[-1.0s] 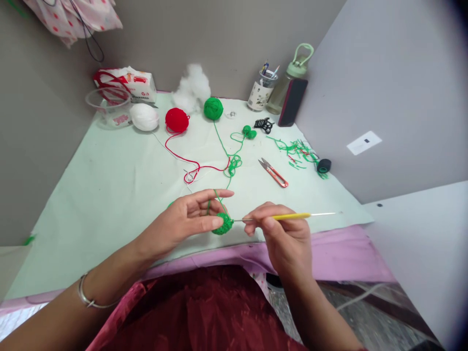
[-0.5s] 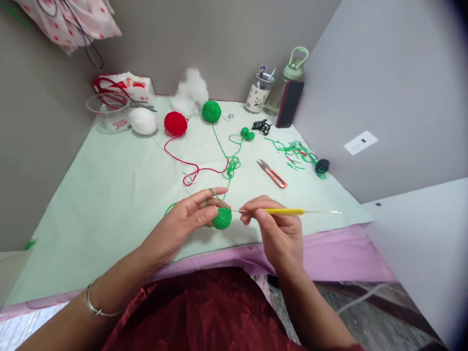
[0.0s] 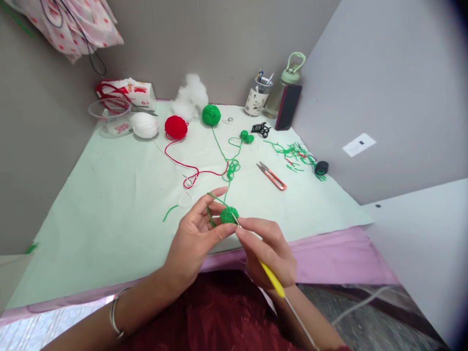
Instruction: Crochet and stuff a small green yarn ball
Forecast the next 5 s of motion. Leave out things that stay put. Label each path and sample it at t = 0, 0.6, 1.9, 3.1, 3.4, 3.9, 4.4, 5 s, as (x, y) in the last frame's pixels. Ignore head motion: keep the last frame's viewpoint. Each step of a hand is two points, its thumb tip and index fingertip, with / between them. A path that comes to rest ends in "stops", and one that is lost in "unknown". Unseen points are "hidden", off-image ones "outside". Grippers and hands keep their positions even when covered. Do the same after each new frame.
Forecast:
small green crocheted ball: (229, 215) (232, 220) (231, 216) (224, 223) (223, 218) (214, 217) (220, 216) (222, 220)
yellow-handled crochet hook: (272, 279) (276, 271) (295, 256) (285, 231) (259, 282) (281, 278) (288, 228) (281, 227)
left hand: (238, 222)/(225, 189) (239, 222)/(232, 191) (236, 218)/(221, 181) (229, 211)/(238, 193) (226, 209)/(224, 186) (222, 204)/(228, 194) (223, 202)/(231, 195) (227, 206)/(233, 197)
right hand: (244, 242)/(240, 234) (247, 239)/(243, 233) (260, 236)/(252, 230) (256, 226)/(248, 222) (239, 249)/(227, 236) (247, 244)/(234, 234) (258, 219)/(250, 217) (252, 219)/(242, 217)

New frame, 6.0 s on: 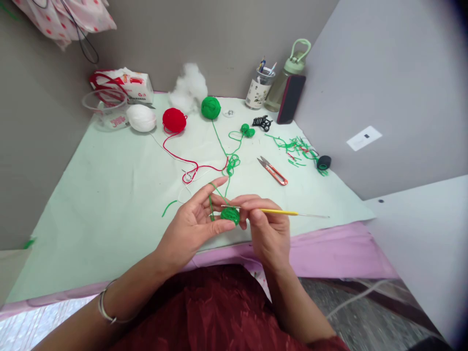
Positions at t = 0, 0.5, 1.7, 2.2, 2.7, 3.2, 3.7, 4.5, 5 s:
small green crocheted ball: (230, 215) (228, 215) (225, 219) (229, 220) (226, 215) (225, 216) (229, 221) (235, 223) (231, 219)
yellow-handled crochet hook: (278, 212) (284, 205) (296, 236) (297, 234) (300, 228) (301, 232) (284, 275) (296, 252) (296, 248)
left hand: (237, 220)/(229, 178) (238, 220)/(226, 176) (240, 223)/(226, 185) (230, 219)/(230, 191) (234, 220)/(225, 185) (234, 222)/(220, 182) (242, 224)/(218, 183) (239, 221)/(233, 188) (242, 225)/(222, 179)
right hand: (252, 209)/(242, 210) (262, 206)/(251, 209) (252, 228)/(240, 227) (264, 224)/(252, 220) (262, 224)/(250, 224) (255, 227)/(243, 226) (242, 239)/(235, 231) (255, 224)/(250, 223) (260, 229)/(249, 225)

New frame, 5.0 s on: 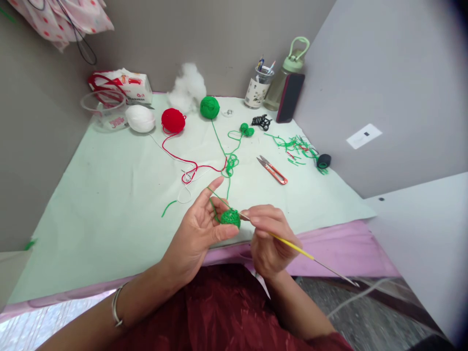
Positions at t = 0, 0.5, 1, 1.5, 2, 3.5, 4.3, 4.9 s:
small green crocheted ball: (230, 219) (221, 220) (229, 219) (232, 221) (227, 214) (219, 215) (214, 216) (218, 218)
yellow-handled crochet hook: (295, 248) (294, 217) (283, 207) (279, 203) (272, 202) (277, 199) (278, 225) (273, 198)
left hand: (241, 225)/(221, 179) (224, 209)/(228, 188) (228, 207)/(233, 190) (234, 220)/(228, 185) (227, 196)/(230, 180) (225, 200)/(220, 172) (223, 197)/(223, 177) (225, 203)/(222, 175)
right hand: (260, 228)/(249, 224) (263, 213)/(253, 213) (258, 207)/(248, 208) (249, 204)/(240, 205) (241, 201)/(231, 199) (248, 197)/(241, 196) (241, 208)/(230, 204) (248, 195)/(240, 197)

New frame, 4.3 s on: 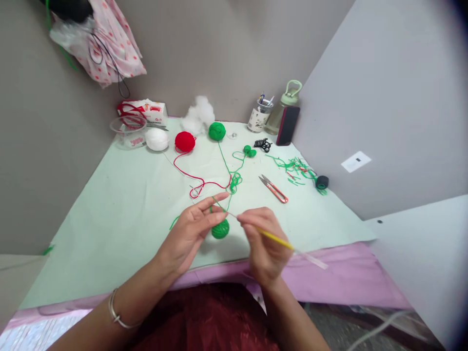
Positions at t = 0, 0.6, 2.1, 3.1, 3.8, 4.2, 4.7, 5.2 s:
small green crocheted ball: (220, 229) (224, 231) (219, 228) (215, 223) (186, 197) (185, 186) (180, 183) (189, 190)
yellow-handled crochet hook: (276, 239) (272, 215) (264, 223) (269, 208) (198, 215) (178, 207) (173, 206) (187, 205)
orange thread snips: (274, 189) (274, 189) (274, 189) (274, 189) (268, 184) (251, 177) (205, 178) (211, 187)
tangled green yarn strand: (235, 182) (233, 183) (231, 187) (229, 193) (220, 193) (216, 191) (226, 195) (220, 186)
left hand: (229, 212)/(229, 194) (231, 217)/(228, 192) (229, 210)/(227, 193) (229, 204)/(233, 195) (195, 175)/(199, 167) (180, 165)/(184, 156) (179, 163)/(178, 156) (195, 168)/(193, 163)
right hand: (244, 222)/(235, 218) (251, 211)/(244, 212) (238, 214)/(230, 212) (244, 204)/(235, 204) (269, 189)/(270, 188) (258, 172)/(251, 181) (199, 192)/(205, 184) (199, 200)/(200, 194)

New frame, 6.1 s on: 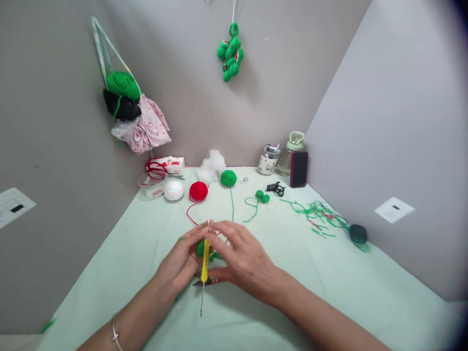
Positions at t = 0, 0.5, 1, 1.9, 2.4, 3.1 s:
small green crocheted ball: (201, 249) (202, 252) (198, 247) (204, 256) (212, 237) (215, 241)
yellow-handled crochet hook: (205, 262) (224, 257) (272, 200) (233, 241) (241, 225) (246, 226)
left hand: (209, 229)/(209, 223) (220, 236)/(216, 234) (221, 243)/(214, 242) (214, 252)/(210, 263) (210, 235)/(219, 237) (219, 249)/(217, 243)
right hand: (205, 270)/(205, 241) (219, 247)/(209, 247) (264, 206)/(255, 205) (216, 251)/(223, 257) (227, 229)/(230, 236) (230, 230)/(232, 237)

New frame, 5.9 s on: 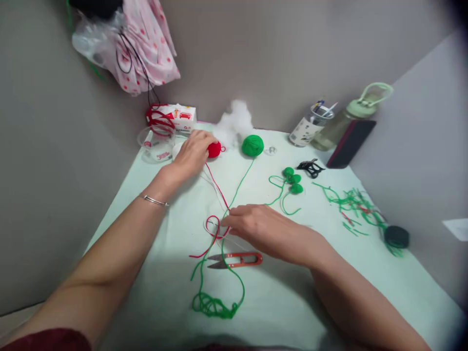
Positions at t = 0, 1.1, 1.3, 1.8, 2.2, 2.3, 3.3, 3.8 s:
tangled green yarn strand: (215, 306) (226, 156) (242, 168) (250, 159) (284, 156) (290, 147) (260, 178) (273, 142)
red yarn ball: (213, 149) (216, 124) stops
left hand: (209, 154)/(220, 151) (235, 124)/(244, 128) (249, 138)/(259, 141) (223, 117)/(227, 122) (204, 119)/(206, 117) (196, 115)/(198, 113) (266, 167)/(273, 155) (227, 143)/(220, 157)
right hand: (238, 223)/(233, 232) (265, 156)/(260, 163) (244, 166)/(244, 164) (276, 146)/(272, 156) (360, 119)/(358, 138) (390, 109)/(381, 131) (264, 175)/(267, 197) (345, 120)/(332, 131)

